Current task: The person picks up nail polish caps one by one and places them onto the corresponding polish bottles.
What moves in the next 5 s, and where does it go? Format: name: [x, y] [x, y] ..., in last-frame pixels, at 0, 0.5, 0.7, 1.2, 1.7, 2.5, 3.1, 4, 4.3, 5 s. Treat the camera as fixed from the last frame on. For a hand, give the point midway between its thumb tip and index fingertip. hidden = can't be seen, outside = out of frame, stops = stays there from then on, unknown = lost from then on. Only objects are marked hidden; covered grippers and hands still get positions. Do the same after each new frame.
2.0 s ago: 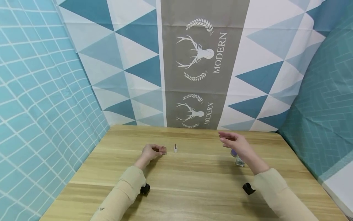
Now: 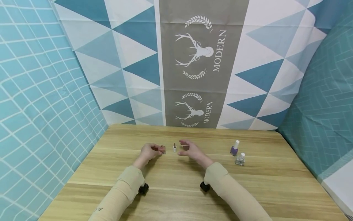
pink nail polish bottle: [163, 150] [163, 149] [162, 149] [163, 150] [162, 149] [161, 149] [164, 146] [172, 139] [177, 138] [188, 143]
white nail polish cap with brush: [175, 149] [175, 149] [175, 149] [175, 148] [175, 149] [183, 144] [192, 136] [213, 123] [218, 121] [221, 125]
left hand: [157, 152] [158, 152] [158, 152] [158, 152] [158, 152] [156, 150] [158, 148] [168, 141] [172, 139] [184, 144]
right hand: [176, 148] [173, 149] [172, 150] [172, 150] [171, 151] [179, 146] [189, 139] [209, 125] [215, 122] [219, 127]

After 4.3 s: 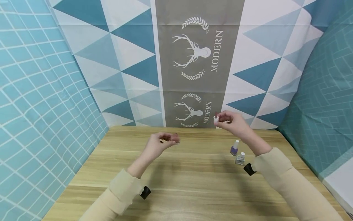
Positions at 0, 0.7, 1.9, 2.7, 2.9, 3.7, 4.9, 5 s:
pink nail polish bottle: [175, 139] [187, 143] [200, 159] [201, 161] [201, 161] stops
white nail polish cap with brush: [216, 121] [218, 125] [218, 143] [218, 149] [218, 150] [215, 153] [212, 155] [212, 156]
left hand: [171, 140] [183, 145] [196, 160] [198, 163] [198, 163] [199, 164] stops
right hand: [213, 122] [217, 127] [215, 144] [215, 150] [215, 151] [212, 154] [208, 156] [208, 157]

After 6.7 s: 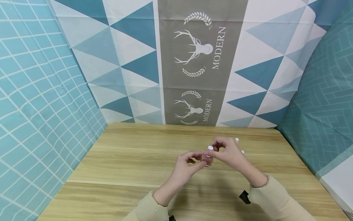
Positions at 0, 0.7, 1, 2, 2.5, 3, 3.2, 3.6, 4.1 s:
right hand: [205, 153] [204, 147] [204, 148] [205, 150] [204, 146] [204, 149] stops

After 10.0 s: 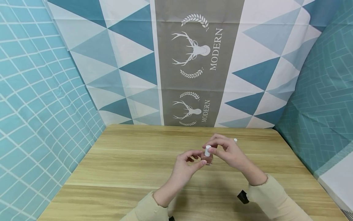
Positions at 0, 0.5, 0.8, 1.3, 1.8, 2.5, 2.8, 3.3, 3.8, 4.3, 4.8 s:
pink nail polish bottle: [207, 158] [206, 157] [205, 156] [205, 155] [208, 154] [230, 140] [237, 138] [247, 139] [250, 143] [248, 147] hidden
white nail polish cap with brush: [208, 150] [207, 149] [207, 149] [206, 149] [209, 147] [233, 132] [241, 130] [250, 131] [253, 137] [251, 142] hidden
left hand: [204, 159] [203, 158] [202, 157] [202, 157] [203, 155] [187, 148] [177, 147] [166, 147] [162, 151] [160, 156] unknown
right hand: [203, 150] [203, 149] [202, 148] [202, 148] [206, 145] [230, 131] [239, 129] [249, 131] [252, 135] [250, 140] unknown

